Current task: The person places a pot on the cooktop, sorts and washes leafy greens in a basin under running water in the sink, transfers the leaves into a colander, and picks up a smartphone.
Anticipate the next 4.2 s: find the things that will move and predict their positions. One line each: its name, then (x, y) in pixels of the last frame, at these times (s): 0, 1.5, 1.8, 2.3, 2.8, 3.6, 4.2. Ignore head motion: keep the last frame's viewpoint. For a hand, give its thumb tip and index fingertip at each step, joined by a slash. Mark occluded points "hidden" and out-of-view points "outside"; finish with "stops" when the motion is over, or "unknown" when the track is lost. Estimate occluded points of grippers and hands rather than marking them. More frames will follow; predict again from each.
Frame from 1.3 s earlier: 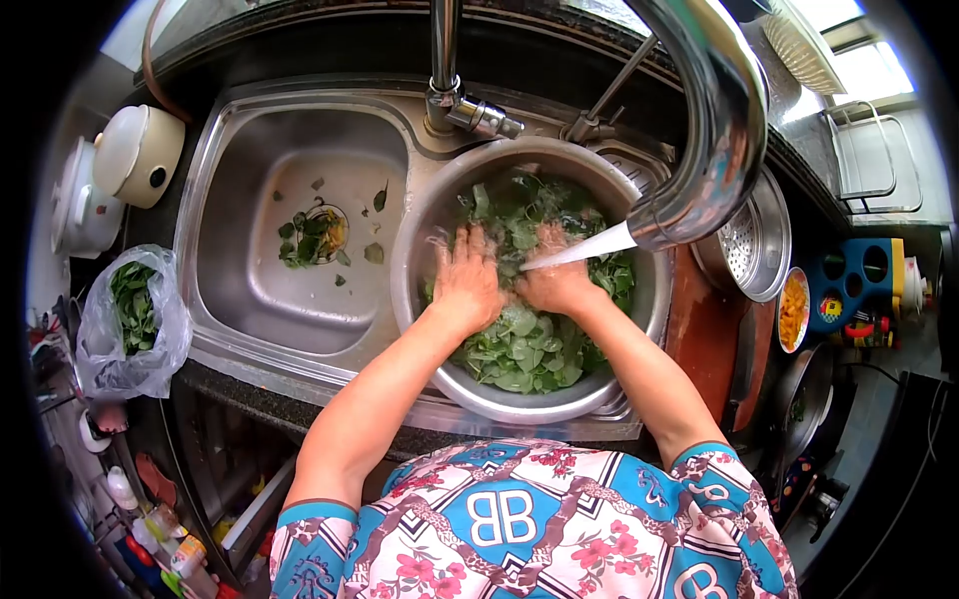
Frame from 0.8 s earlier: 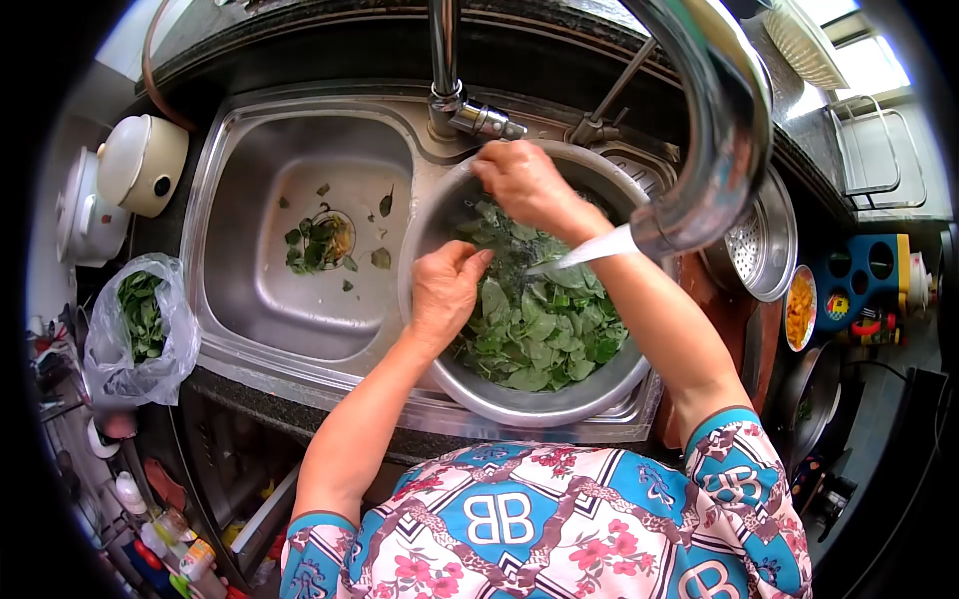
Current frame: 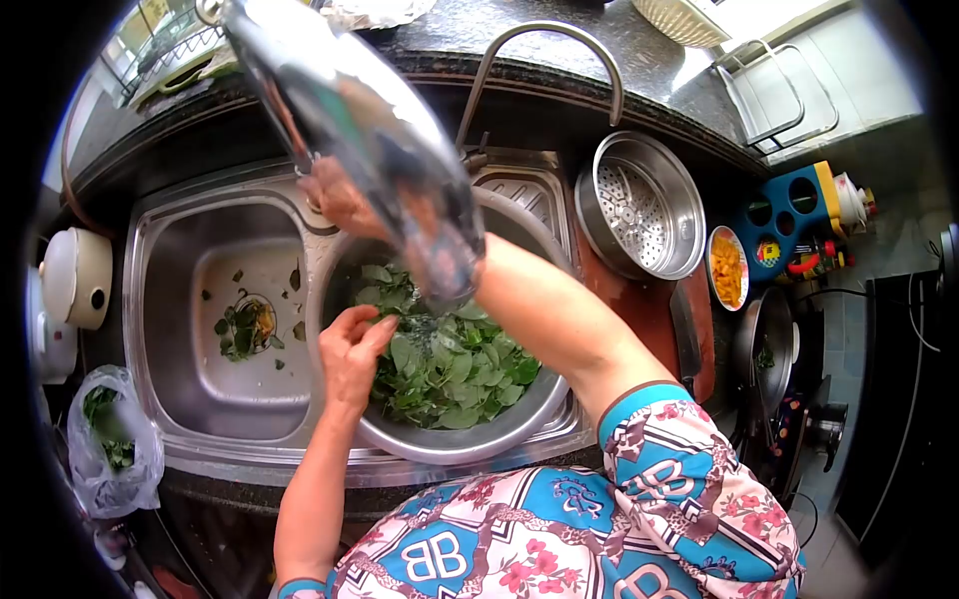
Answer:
bunch of leafy greens: (447, 356) (446, 361) (444, 336) (442, 332) (442, 345) (444, 329) (430, 320)
left hand: (390, 318)/(381, 315) (420, 418)/(424, 343) (427, 357)/(428, 326) (401, 369)/(394, 327) (415, 384)/(416, 329) (415, 358)/(406, 289) (422, 353)/(430, 309)
right hand: (316, 192)/(325, 189) (486, 387)/(462, 333) (465, 343)/(448, 327) (506, 318)/(501, 289) (488, 354)/(457, 310) (497, 333)/(479, 251) (460, 344)/(443, 319)

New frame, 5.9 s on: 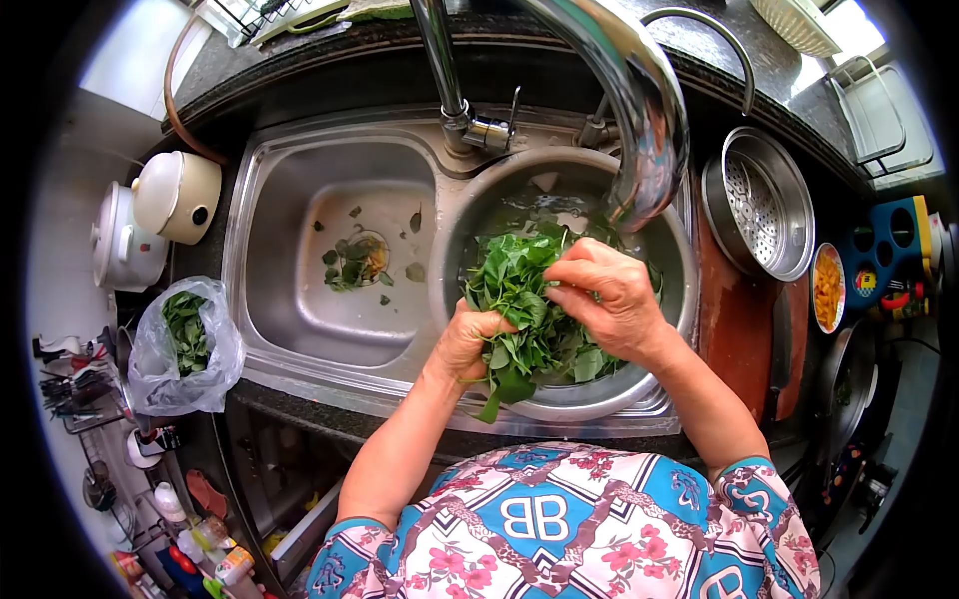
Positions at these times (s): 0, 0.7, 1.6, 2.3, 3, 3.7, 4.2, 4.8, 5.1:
bunch of leafy greens: (517, 307) (535, 309) (530, 323) (520, 328) (515, 325) (515, 328) (524, 314) (467, 286) (461, 284)
left hand: (516, 324)/(528, 288) (515, 332)/(534, 300) (497, 344)/(520, 310) (509, 349)/(527, 298) (485, 345)/(506, 306) (520, 360)/(530, 327) (499, 337)/(510, 323) (438, 291)/(453, 277) (430, 291)/(448, 275)
right hand: (556, 295)/(557, 280) (616, 266)/(616, 253) (622, 275)/(621, 268) (582, 300)/(580, 287) (627, 273)/(614, 269) (380, 256)/(383, 235) (602, 297)/(593, 250) (755, 272)/(733, 269) (803, 254)/(781, 254)

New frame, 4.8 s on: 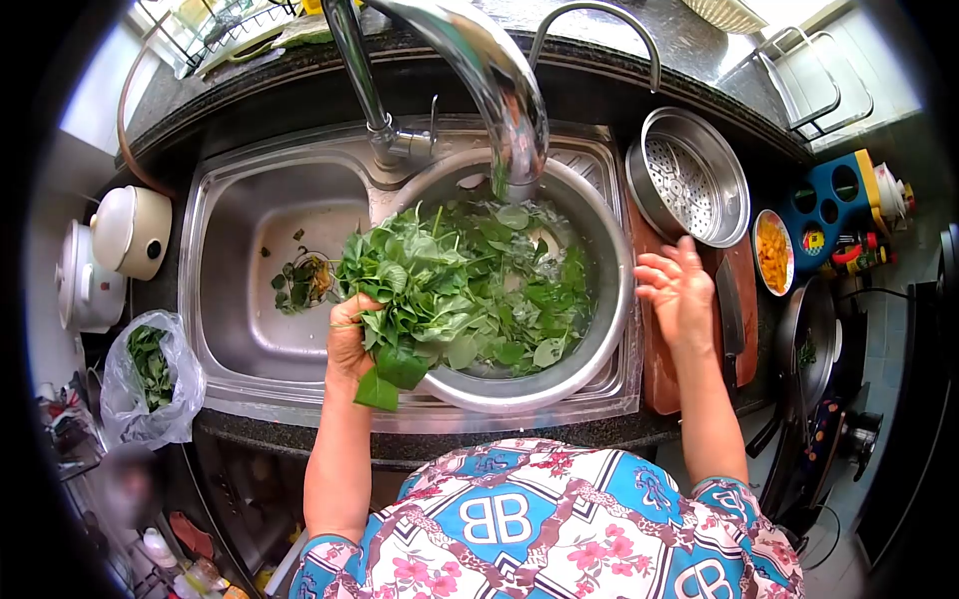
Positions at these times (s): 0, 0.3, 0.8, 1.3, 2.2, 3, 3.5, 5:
bunch of leafy greens: (408, 292) (401, 290) (356, 292) (325, 332) (309, 320) (309, 320) (309, 320) (269, 336)
perforated steel colander: (689, 178) (690, 181) (607, 238) (326, 366) (311, 338) (298, 333) (300, 335) (279, 332)
left hand: (376, 296)/(390, 281) (369, 296)/(384, 279) (302, 301)/(329, 282) (329, 387)/(312, 308) (239, 395)/(217, 365) (228, 375)/(196, 323) (224, 348)/(221, 361) (253, 401)/(255, 367)
right hand: (686, 240)/(666, 243) (737, 218)/(716, 223) (676, 283)/(665, 269) (409, 374)/(393, 342) (381, 355)/(364, 318) (367, 347)/(350, 318) (364, 349)/(353, 332) (280, 344)/(259, 346)

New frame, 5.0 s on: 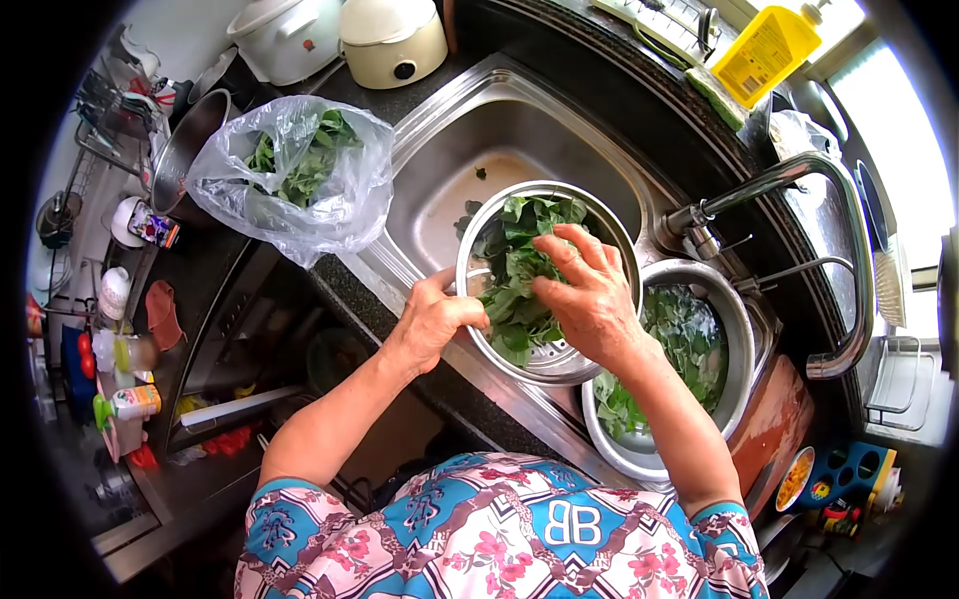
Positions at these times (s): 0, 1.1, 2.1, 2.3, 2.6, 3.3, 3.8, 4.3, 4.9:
perforated steel colander: (548, 282) (532, 292) (490, 280) (492, 282) (514, 285) (508, 287) (502, 291) (487, 296) (473, 309)
left hand: (479, 315)/(492, 284) (471, 328)/(482, 301) (406, 333)/(401, 333) (401, 334)/(397, 332) (423, 330)/(416, 332) (416, 334)/(411, 335) (414, 343)/(416, 336) (403, 350)/(408, 336) (389, 363)/(397, 344)
right hand: (559, 297)/(546, 282) (598, 246)/(582, 246) (638, 374)/(651, 363) (675, 383)/(676, 374) (693, 396)/(689, 378) (654, 407)/(663, 396) (657, 400)/(664, 400) (672, 395)/(668, 391) (639, 411)/(642, 408)

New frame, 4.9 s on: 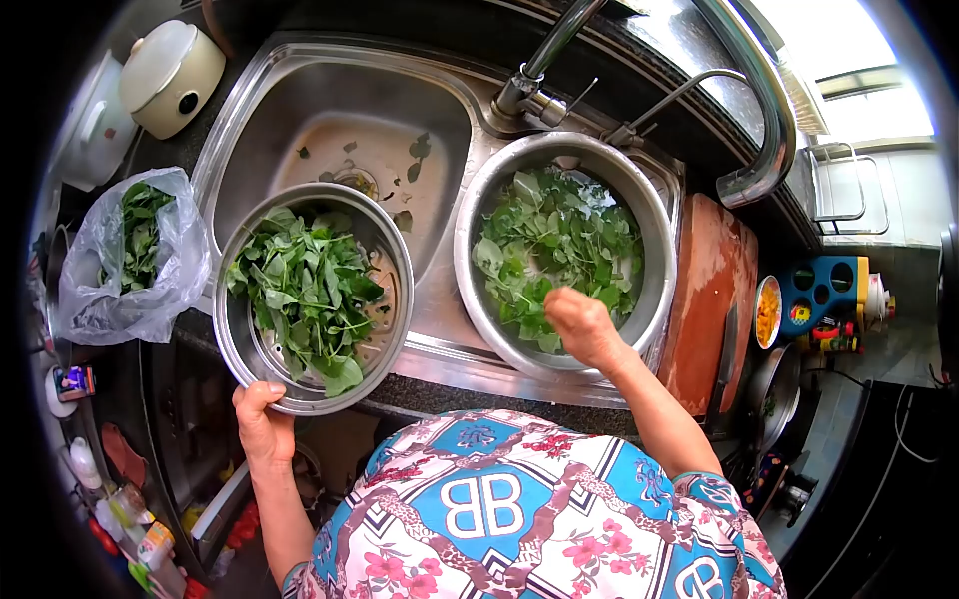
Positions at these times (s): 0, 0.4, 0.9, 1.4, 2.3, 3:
perforated steel colander: (313, 298) (302, 336) (284, 339) (279, 342) stops
left hand: (269, 391)/(269, 369) (260, 414)/(261, 382) (244, 404)/(237, 364) (228, 406)/(223, 381) (345, 240)/(337, 195) (93, 399)/(87, 388)
right hand: (551, 315)/(552, 311) (562, 331)/(565, 323) (549, 312)/(539, 292) (392, 198)/(382, 171) (551, 289)/(545, 281) (348, 285)/(340, 273)

